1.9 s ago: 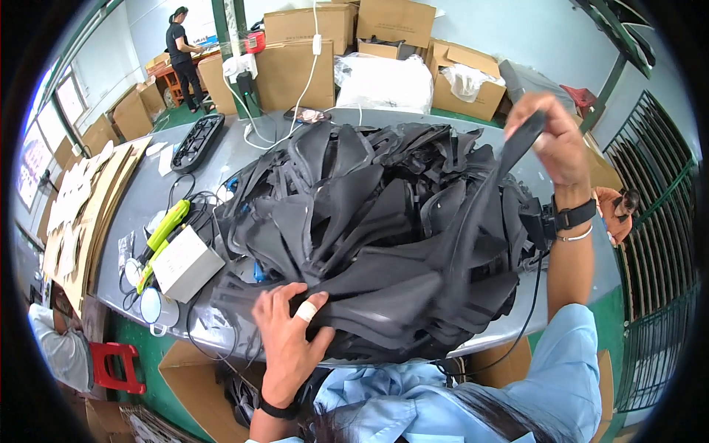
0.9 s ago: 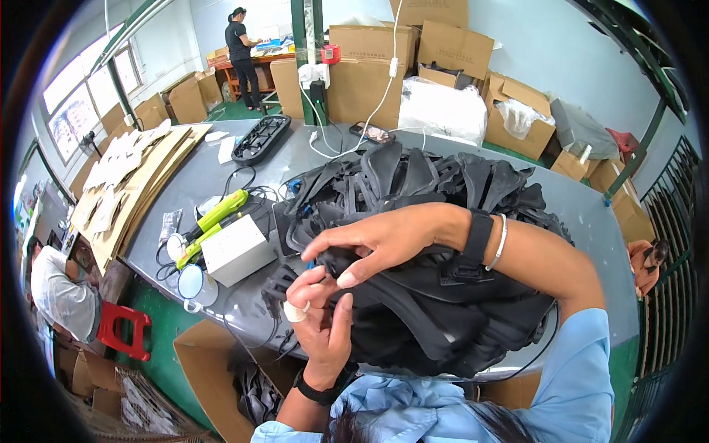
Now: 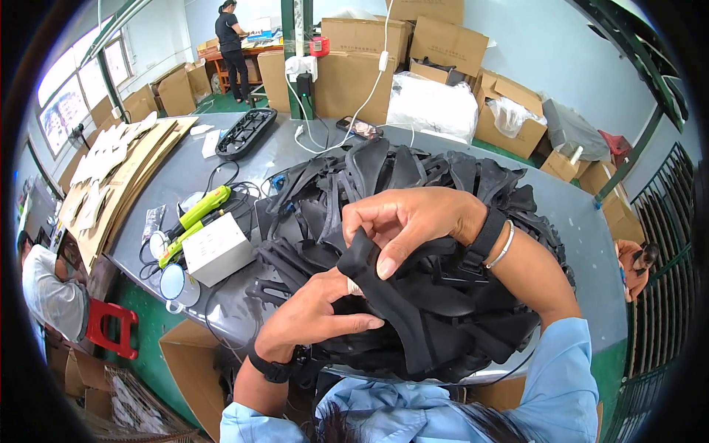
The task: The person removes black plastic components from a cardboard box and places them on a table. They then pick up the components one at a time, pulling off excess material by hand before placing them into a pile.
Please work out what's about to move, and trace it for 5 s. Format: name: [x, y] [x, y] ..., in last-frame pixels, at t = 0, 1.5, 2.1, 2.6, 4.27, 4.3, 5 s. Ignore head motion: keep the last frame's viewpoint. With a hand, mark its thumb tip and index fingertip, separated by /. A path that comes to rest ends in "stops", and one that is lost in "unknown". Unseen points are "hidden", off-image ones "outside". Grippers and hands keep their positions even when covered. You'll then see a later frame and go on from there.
black forked plastic piece: [401, 310] [518, 215] hidden hidden hidden hidden hidden
black forked plastic piece: hidden hidden [529, 275] [626, 299] hidden hidden hidden
left hand: [378, 329]/[375, 297] [385, 346]/[384, 335] [462, 331]/[408, 236] [538, 327]/[584, 321] [372, 342]/[383, 324] [365, 335]/[377, 322] [265, 304]/[235, 309]
right hand: [385, 278]/[353, 249] [574, 129]/[566, 118] [515, 244]/[515, 180] [674, 237]/[672, 230] [392, 308]/[383, 289] [391, 310]/[382, 291] [451, 213]/[452, 198]

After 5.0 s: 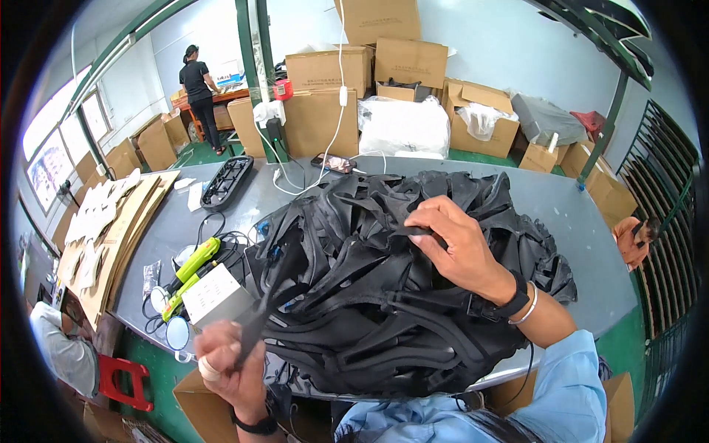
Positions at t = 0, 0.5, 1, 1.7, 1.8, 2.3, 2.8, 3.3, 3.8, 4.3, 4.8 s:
black forked plastic piece: [277, 286] [196, 227] [287, 249] [287, 249] [287, 249] hidden hidden hidden hidden hidden hidden
black forked plastic piece: [410, 238] [440, 217] [427, 241] [424, 198] [447, 202] [443, 176] [388, 218] stops
black forked plastic piece: hidden hidden [399, 291] [401, 267] [400, 275] [286, 221] [314, 247] [314, 247] [314, 247] [314, 247] hidden
black forked plastic piece: hidden hidden hidden hidden hidden [451, 316] [451, 316] [451, 316] [448, 316] [483, 296] [516, 157]
black forked plastic piece: hidden hidden hidden hidden hidden hidden hidden hidden hidden [386, 312] [307, 233]
left hand: [264, 343]/[237, 350] [206, 241]/[192, 239] [398, 298]/[392, 275] [397, 298]/[398, 298] [377, 312]/[379, 303] [283, 249]/[287, 256] [393, 380]/[395, 351] [387, 330]/[368, 313] [394, 332]/[372, 314] [360, 312]/[358, 319] [260, 244]/[262, 247]
right hand: [419, 236]/[416, 223] [470, 199]/[465, 186] [455, 232]/[448, 211] [487, 195]/[483, 165] [507, 156]/[499, 137] [500, 160]/[499, 153] [436, 236]/[431, 227] [382, 299]/[387, 300] [386, 303]/[384, 300] [515, 272]/[506, 253] [582, 157]/[587, 142]

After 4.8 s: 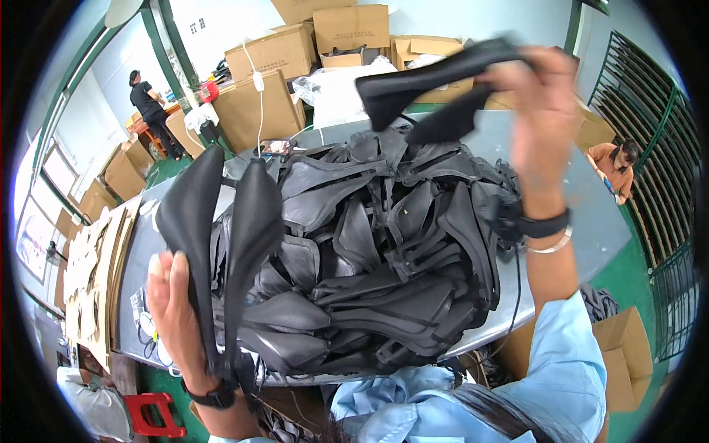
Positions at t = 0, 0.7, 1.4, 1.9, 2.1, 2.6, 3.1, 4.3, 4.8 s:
black forked plastic piece: [438, 94] [444, 156] [444, 156] [444, 156] [444, 156] [444, 156] [444, 156] hidden hidden
black forked plastic piece: [222, 233] [309, 188] [309, 188] hidden hidden hidden hidden hidden hidden
black forked plastic piece: hidden hidden [440, 188] [325, 156] [329, 166] [329, 166] [329, 166] hidden hidden
black forked plastic piece: hidden hidden hidden hidden hidden [500, 193] [507, 195] [479, 182] hidden
left hand: [175, 257]/[180, 258] [429, 279]/[438, 263] [425, 230]/[416, 181] [309, 166]/[304, 159] [264, 209]/[259, 180] [329, 319]/[336, 292] [464, 206]/[448, 196] [168, 330]/[164, 314] [226, 333]/[218, 324]
right hand: [505, 71]/[512, 52] [488, 313]/[483, 292] [549, 236]/[559, 224] [426, 261]/[401, 249] [466, 220]/[457, 192] [527, 142]/[527, 138] [566, 155]/[565, 142] [508, 158]/[515, 136] [242, 333]/[234, 310]

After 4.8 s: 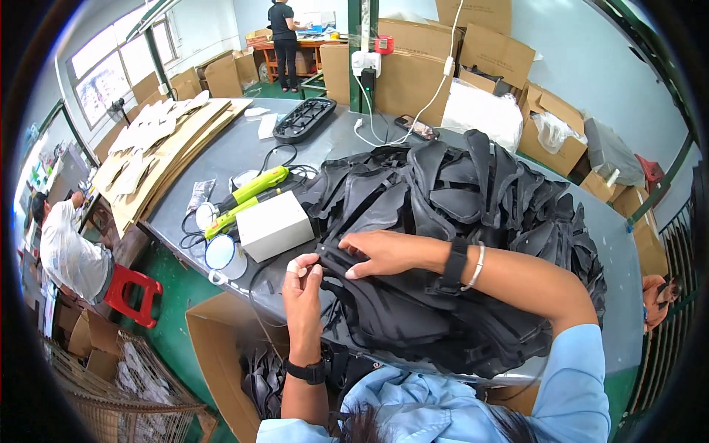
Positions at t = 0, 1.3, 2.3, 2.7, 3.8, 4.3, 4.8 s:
black forked plastic piece: [382, 293] [590, 132] [509, 190] stops
black forked plastic piece: hidden [328, 193] [390, 204] stops
black forked plastic piece: hidden [489, 293] [494, 311] [600, 249] hidden hidden hidden
black forked plastic piece: hidden hidden hidden hidden hidden [514, 338] [614, 266]
left hand: [317, 267]/[312, 255] [325, 184]/[315, 176] [441, 314]/[450, 292] [441, 308]/[465, 292] [473, 370]/[503, 343] [485, 332]/[490, 314] [485, 351]/[491, 327]
right hand: [346, 276]/[341, 250] [648, 117]/[646, 118] [485, 306]/[467, 286] [668, 221]/[669, 206] [629, 217]/[631, 190] [529, 345]/[499, 308] [635, 244]/[636, 223]

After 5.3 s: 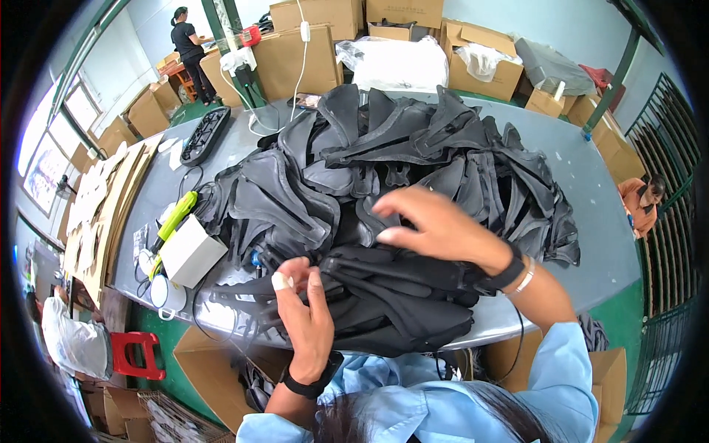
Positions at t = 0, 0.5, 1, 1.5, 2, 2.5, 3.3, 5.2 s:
black forked plastic piece: [399, 277] [395, 282] [417, 284] [523, 207] [490, 233] [490, 233] hidden hidden
black forked plastic piece: hidden hidden hidden [370, 323] [372, 334] [396, 305] [420, 190] hidden
left hand: [311, 275]/[303, 265] [372, 310]/[369, 303] [355, 298]/[351, 291] [259, 324]/[256, 319] [295, 335]/[299, 331] [313, 327]/[306, 317] [314, 293]/[321, 260] [257, 183]/[273, 172]
right hand: [386, 241]/[384, 210] [334, 280]/[341, 263] [410, 308]/[392, 289] [523, 131]/[538, 119] [324, 346]/[312, 333] [354, 334]/[354, 298] [443, 140]/[443, 97] [355, 182]/[353, 170]

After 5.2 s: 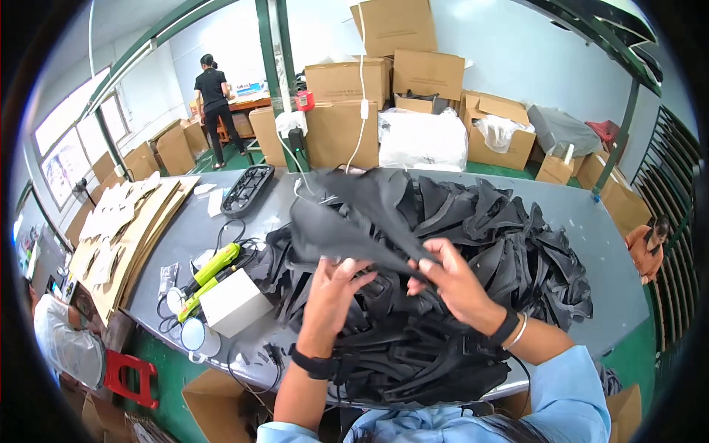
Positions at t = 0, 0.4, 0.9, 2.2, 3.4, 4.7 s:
black forked plastic piece: [349, 221] [370, 276] [385, 339] [334, 224] [310, 248] [310, 248]
black forked plastic piece: hidden hidden hidden [455, 357] [479, 366] hidden
left hand: [335, 255]/[343, 245] [379, 294]/[373, 275] [403, 314]/[401, 298] [331, 234]/[339, 234] [435, 379]/[434, 367] [392, 354]/[389, 348]
right hand: [423, 261]/[419, 250] [409, 257]/[411, 232] [421, 298]/[419, 288] [425, 392]/[415, 384] [484, 369]/[470, 350] [402, 348]/[393, 339]

